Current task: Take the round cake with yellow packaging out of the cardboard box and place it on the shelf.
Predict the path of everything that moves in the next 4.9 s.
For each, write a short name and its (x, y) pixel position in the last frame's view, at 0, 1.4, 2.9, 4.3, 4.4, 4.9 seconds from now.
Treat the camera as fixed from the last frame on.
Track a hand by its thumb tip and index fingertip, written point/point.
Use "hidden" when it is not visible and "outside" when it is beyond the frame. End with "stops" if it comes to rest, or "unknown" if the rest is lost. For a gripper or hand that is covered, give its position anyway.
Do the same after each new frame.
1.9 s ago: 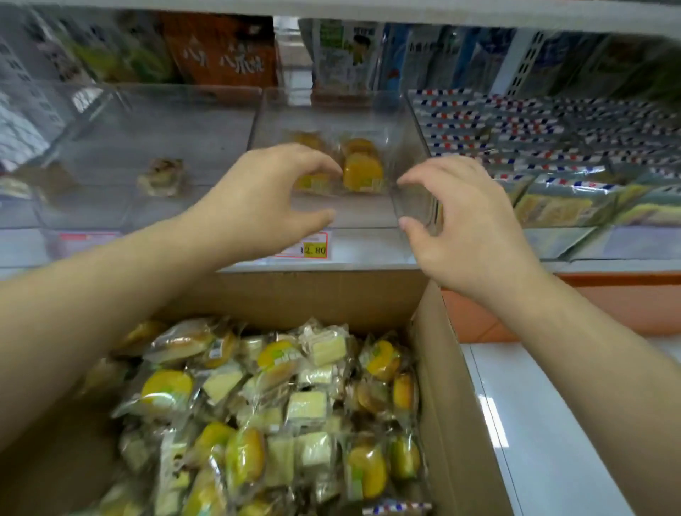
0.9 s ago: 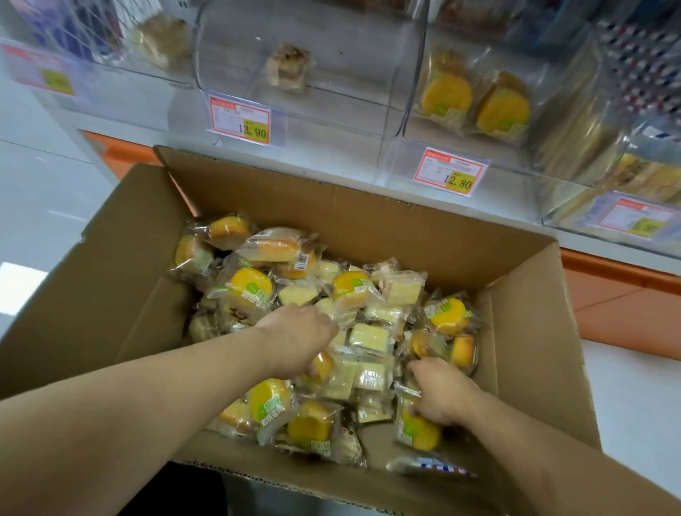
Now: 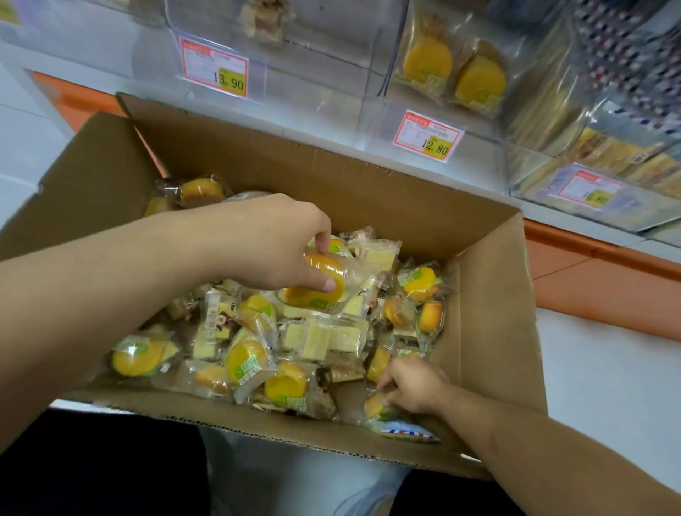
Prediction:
round yellow cake in clear wrapper: (316, 282) (445, 99) (378, 82) (413, 98) stops
round yellow cake in clear wrapper: (378, 405) (485, 158) (428, 75) stops
left hand: (339, 289)/(327, 254) (486, 124)/(433, 120) (401, 81)/(364, 49) (398, 124)/(399, 40) (397, 125)/(398, 41) (387, 133)/(397, 73)
right hand: (384, 402)/(376, 388) (493, 147)/(508, 133) (460, 42)/(458, 9) (418, 110)/(427, 65) (419, 110)/(428, 65) (465, 74)/(475, 51)

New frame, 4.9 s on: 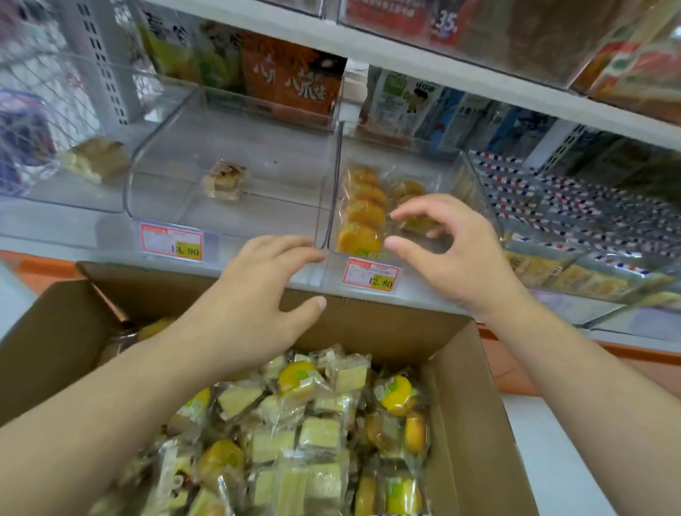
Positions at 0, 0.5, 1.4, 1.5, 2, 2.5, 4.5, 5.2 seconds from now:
round yellow cake in clear wrapper: (298, 377) (301, 377) (316, 360) (313, 338) (306, 301) (304, 271) (339, 294) (372, 239)
round yellow cake in clear wrapper: (397, 394) (393, 390) (413, 360) (423, 345) (409, 344) (403, 292) (424, 224) (424, 224)
left hand: (328, 295)/(331, 241) (314, 397)/(308, 349) (338, 404)/(301, 344) (356, 398)/(303, 328) (379, 341)/(337, 324) (366, 317)/(343, 285) (454, 339)/(419, 243) (346, 263)/(353, 183)
right hand: (389, 236)/(394, 217) (374, 409)/(380, 365) (413, 406)/(406, 335) (420, 397)/(419, 314) (412, 405)/(420, 304) (401, 328)/(448, 272) (361, 286)/(351, 245) (383, 250)/(390, 221)

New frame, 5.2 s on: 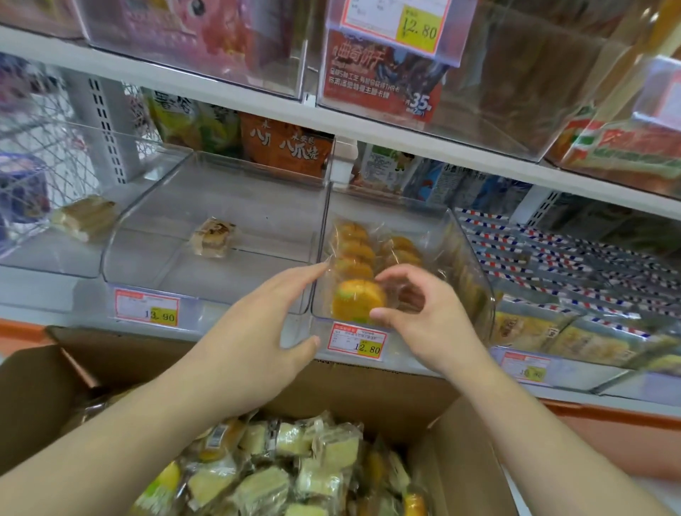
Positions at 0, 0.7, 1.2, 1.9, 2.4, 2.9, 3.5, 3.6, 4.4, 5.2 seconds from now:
round yellow cake in clear wrapper: (359, 300) (346, 312) stops
round yellow cake in clear wrapper: hidden hidden hidden (189, 422) (195, 412) (295, 401) (321, 374) (319, 374) (320, 354) (321, 339)
round yellow cake in clear wrapper: (218, 438) (218, 438) (217, 438) (217, 437) (222, 453) (381, 464) (442, 421) (446, 411) (398, 393) (437, 271)
left hand: (327, 332)/(333, 249) (321, 345)/(338, 276) (267, 431)/(281, 375) (174, 467)/(188, 384) (186, 432)/(186, 398) (271, 386)/(283, 400) (316, 387)/(318, 354) (316, 394)/(316, 352) (396, 431)/(351, 358) (346, 341)/(335, 323)
right hand: (369, 313)/(375, 284) (381, 311)/(366, 303) (384, 405)/(381, 381) (194, 474)/(237, 406) (226, 478)/(251, 447) (415, 400)/(359, 419) (461, 383)/(421, 381) (460, 380)/(430, 370) (420, 416)/(425, 373) (437, 277)/(437, 253)

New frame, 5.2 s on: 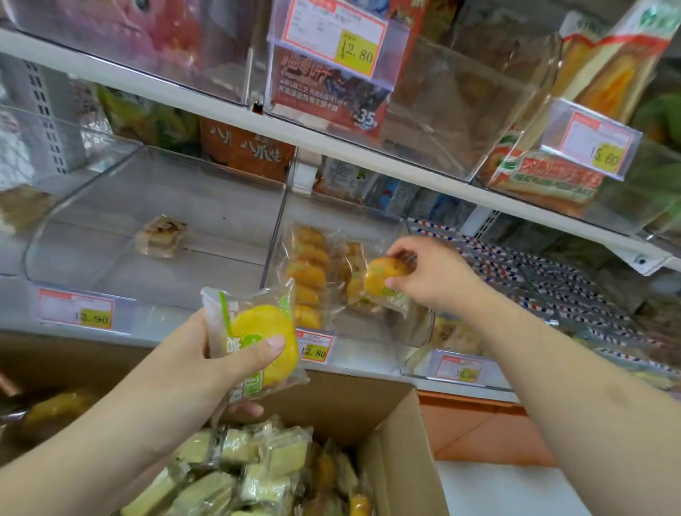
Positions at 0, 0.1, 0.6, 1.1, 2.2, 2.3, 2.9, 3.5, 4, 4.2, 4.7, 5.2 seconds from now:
round yellow cake in clear wrapper: (262, 343) (262, 345) (264, 350) (298, 351) (363, 339) stops
round yellow cake in clear wrapper: (384, 278) (374, 291) (362, 308) hidden (362, 304) stops
round yellow cake in clear wrapper: (361, 505) (361, 505) (361, 505) (361, 505) (361, 505) (361, 505) (361, 505) outside (338, 509) (319, 508) (212, 510) (322, 414)
round yellow cake in clear wrapper: (65, 506) (65, 506) (65, 506) (65, 506) (65, 506) (65, 506) (65, 506) (65, 506) (51, 498) (94, 488) (74, 495) (178, 447)
left hand: (283, 345)/(276, 327) (282, 346)/(276, 327) (284, 350)/(279, 328) (301, 321)/(327, 313) (292, 367)/(289, 353) (292, 368)/(291, 355) (241, 446)/(244, 430) outside/(171, 453) (141, 488)/(159, 483) (108, 496)/(138, 451) outside/(89, 465) outside/(206, 399)
right hand: (384, 283)/(385, 260) (373, 295)/(376, 271) (367, 305)/(370, 271) (310, 354)/(313, 300) (369, 324)/(364, 307) (367, 323)/(363, 307) (331, 458)/(326, 430) outside/(338, 487) outside/(331, 485) outside/(309, 487) (214, 485)/(227, 486) (326, 459)/(342, 383)

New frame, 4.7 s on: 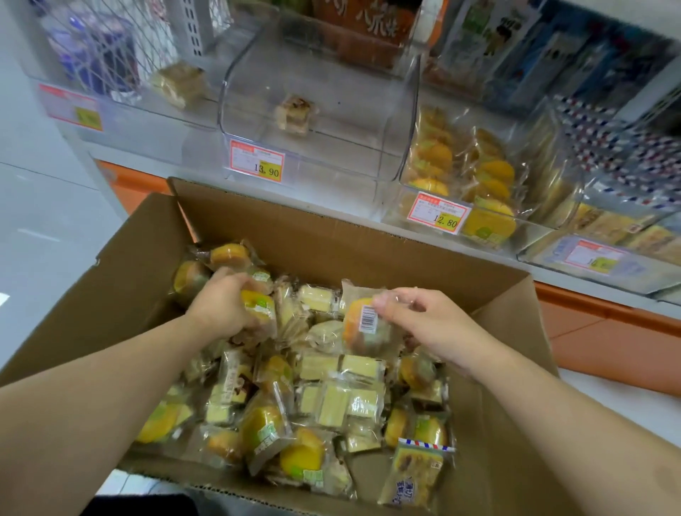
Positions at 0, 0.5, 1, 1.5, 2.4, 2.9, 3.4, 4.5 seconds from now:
round yellow cake in clear wrapper: (365, 322) (515, 232) (543, 248) (520, 223) (525, 111) (448, 88) stops
round yellow cake in clear wrapper: (255, 306) (374, 243) (461, 231) (436, 217) (399, 198) (397, 185) (395, 172) (510, 108)
left hand: (270, 331)/(259, 292) (378, 292)/(396, 216) (502, 221)/(476, 214) (500, 220)/(463, 195) (425, 201)/(421, 168) unknown
right hand: (377, 298)/(373, 310) (521, 257)/(537, 202) (527, 307)/(565, 159) (509, 259)/(533, 218) (508, 131)/(538, 86) (447, 87)/(454, 60) (467, 85)/(480, 44) (511, 108)/(517, 75)

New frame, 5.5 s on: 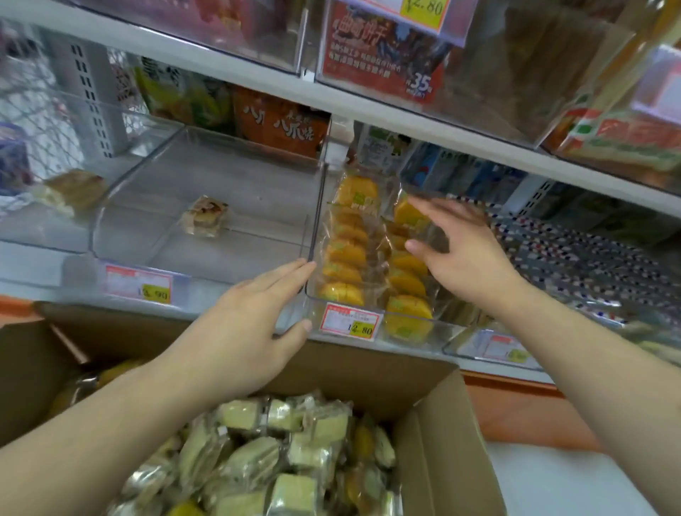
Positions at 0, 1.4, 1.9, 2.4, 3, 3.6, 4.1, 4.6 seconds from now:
round yellow cake in clear wrapper: hidden outside outside outside outside (260, 478) (258, 495) (262, 490)
left hand: (315, 319)/(321, 249) outside outside/(268, 490) outside/(260, 484) outside/(259, 490) (285, 507)/(271, 458) outside/(270, 468) outside/(275, 460)
right hand: (408, 237)/(411, 193) outside/(328, 513) outside outside outside outside outside outside

